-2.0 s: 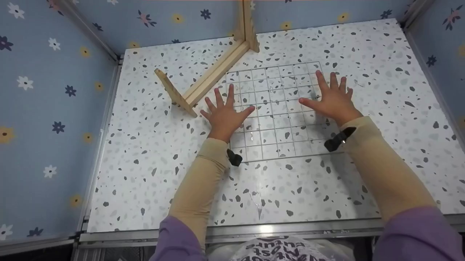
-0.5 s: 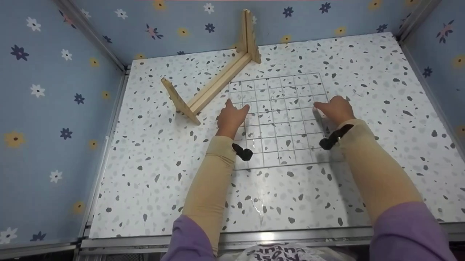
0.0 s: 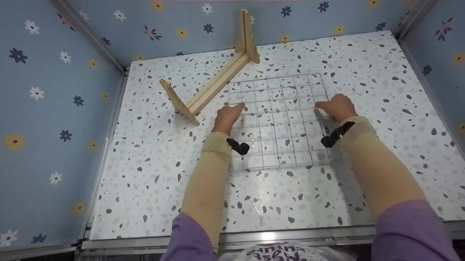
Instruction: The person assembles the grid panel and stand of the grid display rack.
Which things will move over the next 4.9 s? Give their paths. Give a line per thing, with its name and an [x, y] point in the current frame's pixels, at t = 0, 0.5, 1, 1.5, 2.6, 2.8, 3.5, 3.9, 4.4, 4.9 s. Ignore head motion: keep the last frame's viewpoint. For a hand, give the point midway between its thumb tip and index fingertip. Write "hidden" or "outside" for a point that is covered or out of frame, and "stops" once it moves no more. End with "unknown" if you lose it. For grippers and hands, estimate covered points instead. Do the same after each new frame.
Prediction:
white wire grid panel: [280, 117] [280, 117] [280, 112] [280, 106] [284, 89] [284, 86] [283, 78] [284, 74] stops
left hand: [229, 102] [229, 100] [230, 98] [229, 90] [227, 75] [225, 72] [222, 65] stops
right hand: [315, 105] [316, 102] [319, 99] [322, 95] [329, 68] [330, 64] [330, 51] stops

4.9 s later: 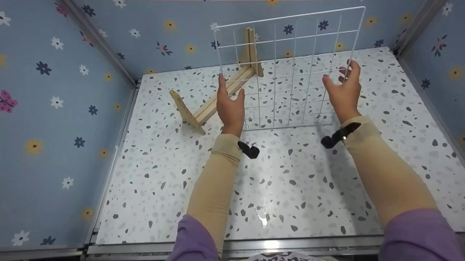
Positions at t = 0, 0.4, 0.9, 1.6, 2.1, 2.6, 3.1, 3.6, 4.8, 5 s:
right hand: [330, 64] [331, 66] [332, 68] [332, 69] [334, 67] [335, 67] [320, 73] [294, 80] [279, 77] [280, 76]

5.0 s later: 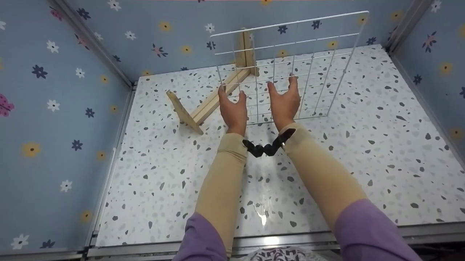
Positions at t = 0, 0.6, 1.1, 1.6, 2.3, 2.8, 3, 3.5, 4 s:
white wire grid panel: [285, 86] [285, 85] [284, 86] [290, 82] [301, 78] [305, 75] stops
left hand: [227, 84] [226, 85] [227, 84] [228, 79] [176, 65] [158, 77] [160, 83] [167, 88] [167, 91]
right hand: [275, 74] [274, 74] [274, 74] [280, 70] [291, 66] [296, 63] stops

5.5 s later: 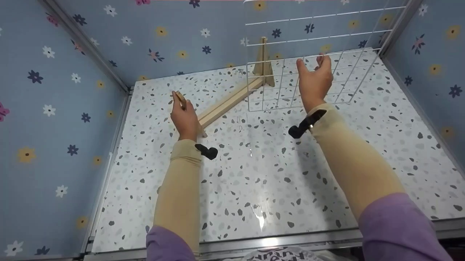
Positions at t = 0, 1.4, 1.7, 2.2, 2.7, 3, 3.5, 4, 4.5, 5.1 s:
white wire grid panel: [311, 64] [309, 42] [306, 40] [302, 36] [298, 30] [294, 28] [290, 20] [286, 12] [277, 8] [269, 8]
wooden rack stand: [231, 102] [250, 103] [253, 103] [257, 104] [261, 105] [263, 106] [265, 107] stops
left hand: [175, 92] [193, 88] [195, 87] [198, 85] [202, 85] stops
right hand: [303, 53] [302, 31] [299, 29] [296, 26] [293, 19] [289, 17] [285, 10] outside outside outside

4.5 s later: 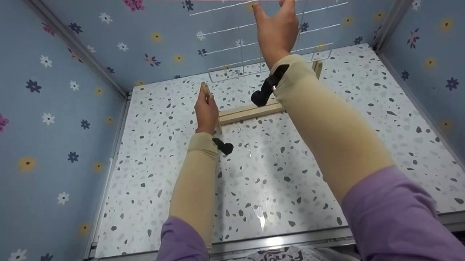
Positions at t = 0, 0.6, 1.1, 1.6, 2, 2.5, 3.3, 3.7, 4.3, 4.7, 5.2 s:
white wire grid panel: [268, 8] [260, 9] [259, 11] [259, 14] [260, 16] [261, 16] [261, 21] [260, 25] [260, 28] [261, 30] [261, 32]

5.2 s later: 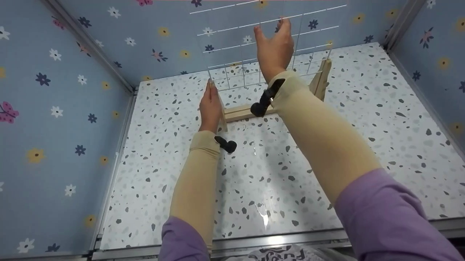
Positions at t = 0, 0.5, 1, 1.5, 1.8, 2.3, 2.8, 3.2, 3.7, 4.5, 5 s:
white wire grid panel: [270, 29] [270, 31] [270, 34] [271, 36] [270, 36] [270, 37] [269, 41] [269, 42] [270, 44] stops
right hand: [262, 19] [262, 22] [262, 25] [262, 28] [262, 28] [261, 30] [260, 34] [260, 34] [260, 37] [261, 39] [260, 41]

